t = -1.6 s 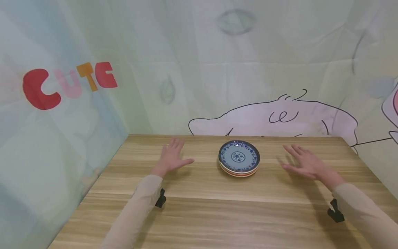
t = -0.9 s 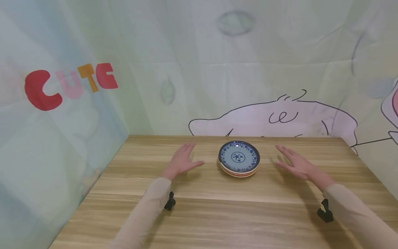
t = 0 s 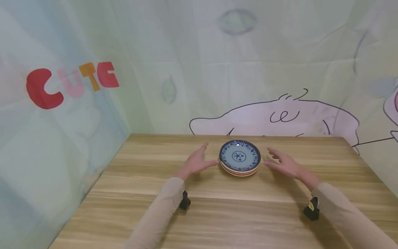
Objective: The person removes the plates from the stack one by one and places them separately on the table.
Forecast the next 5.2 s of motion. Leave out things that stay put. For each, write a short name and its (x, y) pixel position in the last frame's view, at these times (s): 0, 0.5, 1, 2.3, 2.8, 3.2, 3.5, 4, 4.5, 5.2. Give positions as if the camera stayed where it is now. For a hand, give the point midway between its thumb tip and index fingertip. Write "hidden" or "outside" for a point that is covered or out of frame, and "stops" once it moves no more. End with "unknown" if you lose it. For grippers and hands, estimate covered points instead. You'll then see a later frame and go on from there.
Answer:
blue floral patterned plate: (240, 156) (240, 156) (240, 156) (240, 155) (242, 156) (244, 156) (245, 156) (248, 154) (256, 151) (267, 150)
left hand: (205, 151) (209, 152) (216, 154) (219, 156) stops
right hand: (258, 153) (255, 153) (251, 152) (250, 154) (251, 153) (253, 152) (254, 151) (257, 150) (266, 147) (277, 148)

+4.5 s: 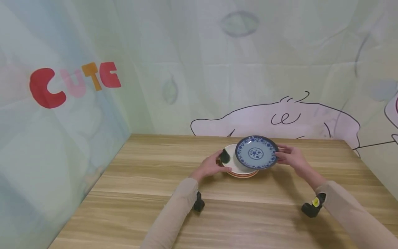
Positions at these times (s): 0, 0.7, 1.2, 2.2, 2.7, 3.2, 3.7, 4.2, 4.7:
blue floral patterned plate: (257, 153) (268, 152) (276, 154) (284, 160) stops
right hand: (267, 149) (279, 150) (286, 153) (295, 162) (294, 164) (293, 166) (293, 166) (293, 163) (278, 156)

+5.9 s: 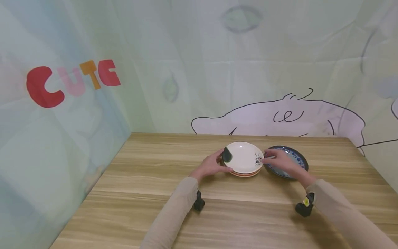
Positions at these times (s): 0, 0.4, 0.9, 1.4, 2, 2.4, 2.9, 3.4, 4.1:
white plate with dark green patch: (243, 157) (243, 158) (243, 157) (244, 156) (246, 156) (247, 157) (249, 158) (251, 157) (264, 154)
right hand: (254, 155) (251, 156) (251, 155) (253, 154) (255, 154) (255, 154) (257, 153) (260, 152) (273, 150)

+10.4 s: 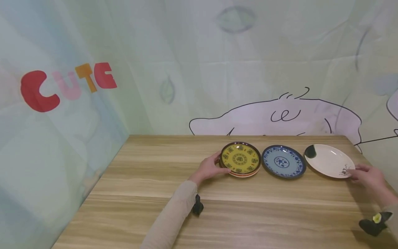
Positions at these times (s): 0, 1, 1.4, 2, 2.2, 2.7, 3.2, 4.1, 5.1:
right hand: (344, 168) (305, 152) (287, 150) (269, 152) (263, 154) (254, 155) (251, 156) (251, 157) (256, 155)

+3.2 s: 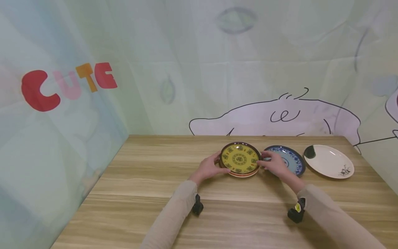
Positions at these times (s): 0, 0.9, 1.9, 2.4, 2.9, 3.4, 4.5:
yellow plate with brown rim: (240, 158) (241, 158) (246, 159) (249, 160) (255, 161) (263, 165) (274, 184)
right hand: (251, 156) (251, 157) (255, 155) (259, 155) (265, 157) (273, 160) (284, 173)

